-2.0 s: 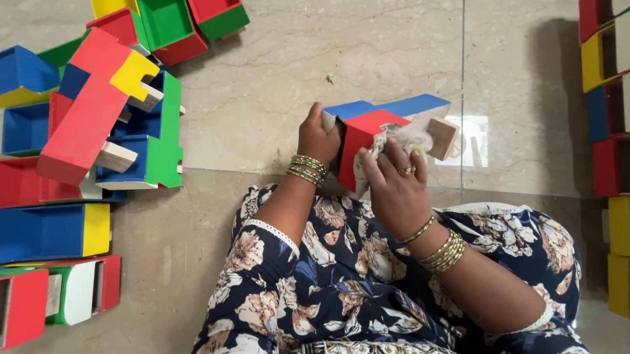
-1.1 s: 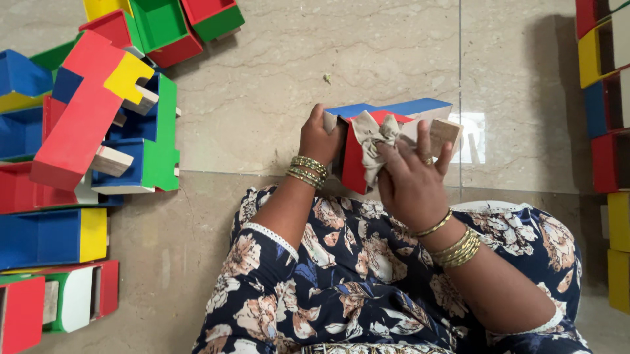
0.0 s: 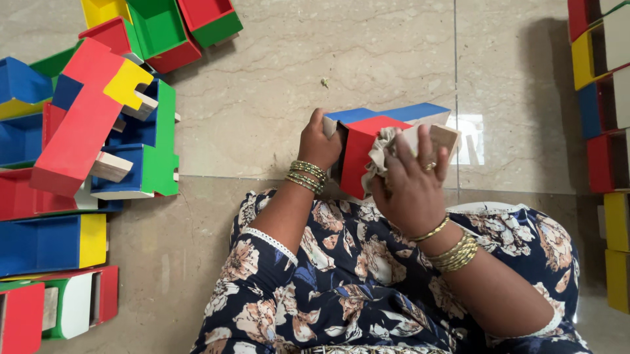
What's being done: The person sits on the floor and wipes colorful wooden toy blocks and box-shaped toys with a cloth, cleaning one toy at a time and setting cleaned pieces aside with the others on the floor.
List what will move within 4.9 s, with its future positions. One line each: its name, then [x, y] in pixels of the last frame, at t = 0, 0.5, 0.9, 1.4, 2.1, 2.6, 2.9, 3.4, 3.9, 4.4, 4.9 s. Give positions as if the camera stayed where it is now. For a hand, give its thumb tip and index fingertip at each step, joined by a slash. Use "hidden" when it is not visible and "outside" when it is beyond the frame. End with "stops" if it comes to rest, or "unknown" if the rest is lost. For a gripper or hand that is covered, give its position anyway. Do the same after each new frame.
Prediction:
red, blue and yellow wooden toy truck: [384, 133] [379, 123] [387, 135] [390, 145] [393, 157] [386, 149] [387, 153] [391, 153] [395, 158] [396, 162] [385, 162]
beige cleaning cloth: [384, 152] [376, 146] [389, 156] [382, 180] [366, 189] [429, 161] [387, 187] [427, 176] [417, 188] [413, 193] [406, 144]
left hand: [336, 126]/[331, 114] [333, 116]/[328, 101] [341, 130]/[338, 115] [330, 130]/[324, 122] [331, 141]/[326, 131] [326, 134]/[320, 125] [323, 133]/[319, 126] [337, 135]/[332, 131] [336, 132]/[333, 125] [339, 134]/[338, 124] [342, 140]/[341, 126]
right hand: [379, 175]/[388, 155] [368, 175]/[373, 163] [388, 160]/[390, 149] [388, 192]/[391, 170] [384, 195]/[380, 193] [426, 180]/[432, 158] [385, 198]/[386, 176] [426, 185]/[421, 164] [417, 196]/[421, 184] [419, 201]/[417, 188] [409, 170]/[406, 157]

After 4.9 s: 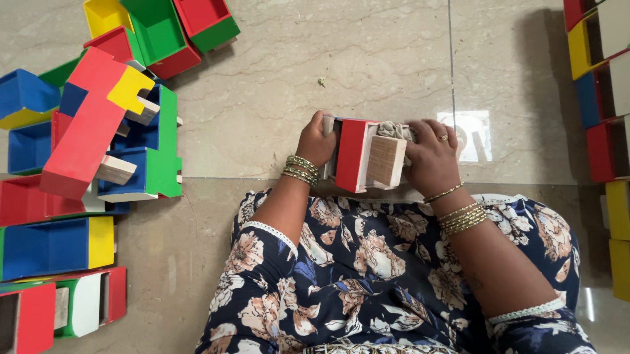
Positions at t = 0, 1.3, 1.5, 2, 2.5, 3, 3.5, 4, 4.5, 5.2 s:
red, blue and yellow wooden toy truck: [377, 152] [390, 143] [395, 142] [373, 158] [357, 145] [356, 129] [363, 134] [360, 146] [356, 147] [367, 148]
beige cleaning cloth: [396, 132] [368, 164] [349, 167] [434, 113] [439, 123] [429, 144] [420, 163] [374, 134] [381, 140] [436, 136]
left hand: [333, 131]/[332, 118] [359, 148]/[344, 128] [356, 151]/[346, 130] [334, 146]/[328, 130] [319, 147]/[282, 134] [323, 130]/[286, 102] [314, 133]/[303, 107] [321, 140]/[310, 107] [328, 140]/[320, 111] [336, 140]/[331, 102]
right hand: [399, 158]/[395, 145] [370, 183]/[370, 138] [350, 175]/[343, 141] [432, 109]/[444, 106] [435, 122]/[445, 113] [426, 149]/[426, 133] [422, 163]/[421, 152] [357, 171]/[367, 148] [387, 151]/[381, 130] [438, 135]/[455, 111]

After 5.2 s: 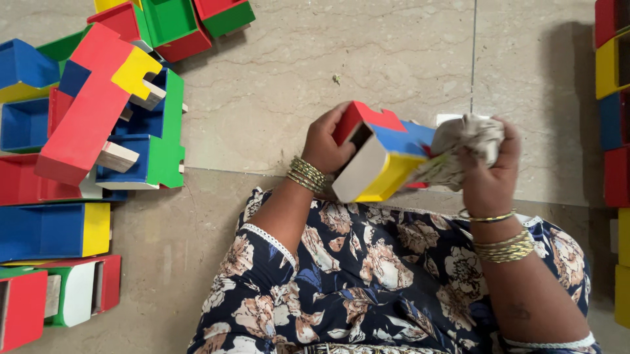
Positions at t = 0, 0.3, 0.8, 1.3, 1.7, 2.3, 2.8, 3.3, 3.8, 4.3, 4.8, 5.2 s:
red, blue and yellow wooden toy truck: [384, 152] [388, 172] [387, 170] [383, 150] [387, 151] [386, 155] [385, 130] [381, 146] [376, 142] [371, 131] [365, 126] [369, 126]
beige cleaning cloth: [461, 148] [464, 158] [440, 145] [458, 143] [455, 156] [433, 135] [465, 131] [439, 141] [447, 128] [392, 179] [389, 145] [430, 132]
left hand: [352, 141]/[351, 101] [363, 165]/[383, 121] [364, 161]/[362, 137] [342, 135]/[322, 126] [354, 140]/[337, 98] [369, 161]/[370, 122] [329, 108]/[323, 106] [355, 127]/[338, 104] [346, 120]/[331, 104] [324, 105]/[312, 106] [309, 101]/[303, 109] [328, 103]/[319, 108]
right hand: [463, 147]/[484, 124] [454, 171]/[450, 153] [442, 146]/[447, 136] [457, 138]/[466, 137] [466, 136]/[456, 136] [427, 147]/[448, 114] [456, 128]/[463, 125] [427, 152]/[445, 132] [439, 134]/[447, 121] [394, 186]/[390, 169] [386, 176]/[377, 157] [441, 154]/[442, 131]

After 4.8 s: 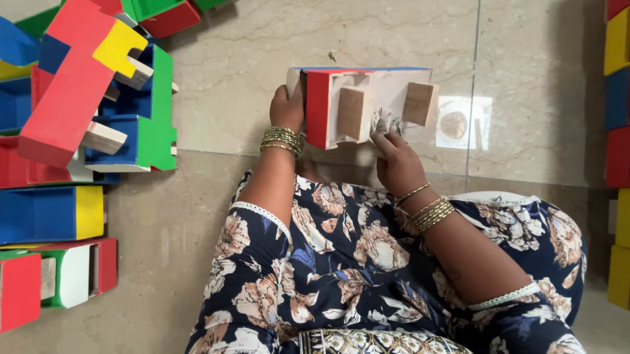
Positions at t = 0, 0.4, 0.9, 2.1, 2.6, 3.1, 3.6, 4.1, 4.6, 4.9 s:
red, blue and yellow wooden toy truck: [362, 105] [367, 105] [377, 107] [387, 112] [388, 109] [389, 112] [393, 117] [392, 120] [386, 114] [385, 114]
beige cleaning cloth: [387, 124] [428, 108] [406, 117] [376, 159] [409, 149] [398, 159] [357, 181] [371, 207] [387, 104] [397, 125]
left hand: [304, 79]/[299, 87] [324, 81]/[314, 87] [345, 87]/[331, 83] [336, 80]/[327, 86] [332, 78]/[324, 87] [334, 79]/[325, 84] [348, 86]/[336, 86] [347, 90]/[336, 88] [328, 84]/[319, 92] [334, 86]/[325, 94]
right hand: [383, 156]/[374, 137] [439, 131]/[441, 107] [408, 125]/[405, 110] [383, 166]/[374, 148] [408, 161]/[405, 142] [405, 167]/[399, 147] [365, 189]/[363, 154] [374, 223]/[375, 191] [362, 137]/[361, 117] [367, 172]/[363, 166]

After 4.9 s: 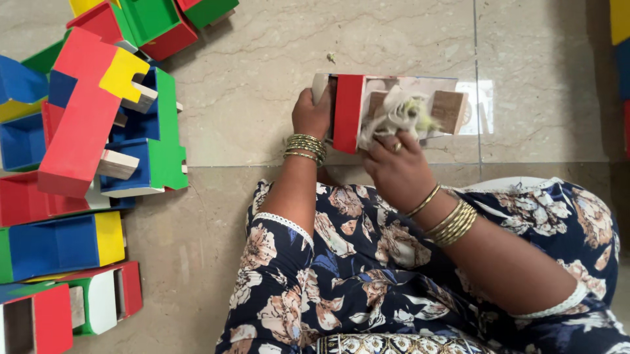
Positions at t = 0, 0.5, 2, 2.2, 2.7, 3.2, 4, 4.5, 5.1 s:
red, blue and yellow wooden toy truck: [384, 108] [369, 101] [373, 116] [366, 129] [365, 134] [368, 128] [375, 115] [370, 106] [380, 122]
beige cleaning cloth: [399, 116] [380, 80] [453, 155] [478, 135] [417, 147] [427, 154] [392, 149] [409, 163] [389, 132]
left hand: [331, 85]/[322, 94] [337, 97]/[323, 96] [310, 98]/[306, 89] [332, 103]/[327, 84] [331, 113]/[311, 105] [337, 107]/[316, 83] [350, 104]/[328, 73] [354, 102]/[330, 60] [333, 115]/[330, 91]
right hand: [373, 166]/[369, 161] [390, 79]/[380, 52] [480, 136]/[470, 130] [532, 109]/[519, 102] [421, 173]/[422, 120] [438, 157]/[441, 143] [418, 143]/[415, 119] [428, 140]/[413, 139] [390, 168]/[375, 150]

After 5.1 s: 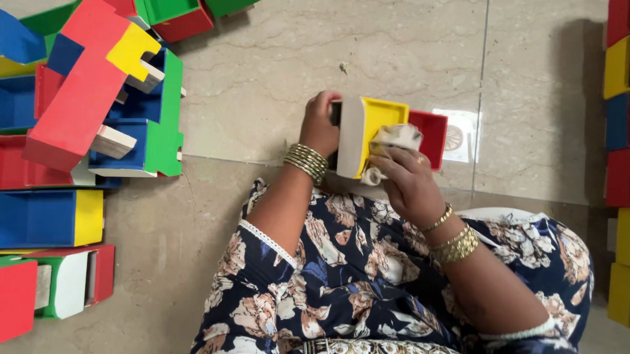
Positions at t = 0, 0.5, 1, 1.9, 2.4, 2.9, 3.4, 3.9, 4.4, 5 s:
red, blue and yellow wooden toy truck: [384, 135] [389, 139] [386, 125] [482, 119] [439, 123] [534, 114] outside outside outside hidden
beige cleaning cloth: [392, 146] [410, 147] [406, 171] hidden hidden [408, 182] stops
left hand: [339, 121]/[339, 98] [348, 115]/[357, 100] [346, 113]/[343, 96] [379, 130]/[372, 119] [378, 143]/[373, 132] [370, 143]/[380, 130] [344, 123]/[349, 112] [347, 127]/[350, 117] [353, 131]/[355, 118] [375, 119]/[368, 107]
right hand: [389, 180]/[378, 160] [412, 160]/[408, 156] [401, 187]/[426, 138] [464, 153]/[453, 139] [431, 176]/[476, 143] [512, 179]/[546, 152] outside outside outside [395, 188]/[391, 152]

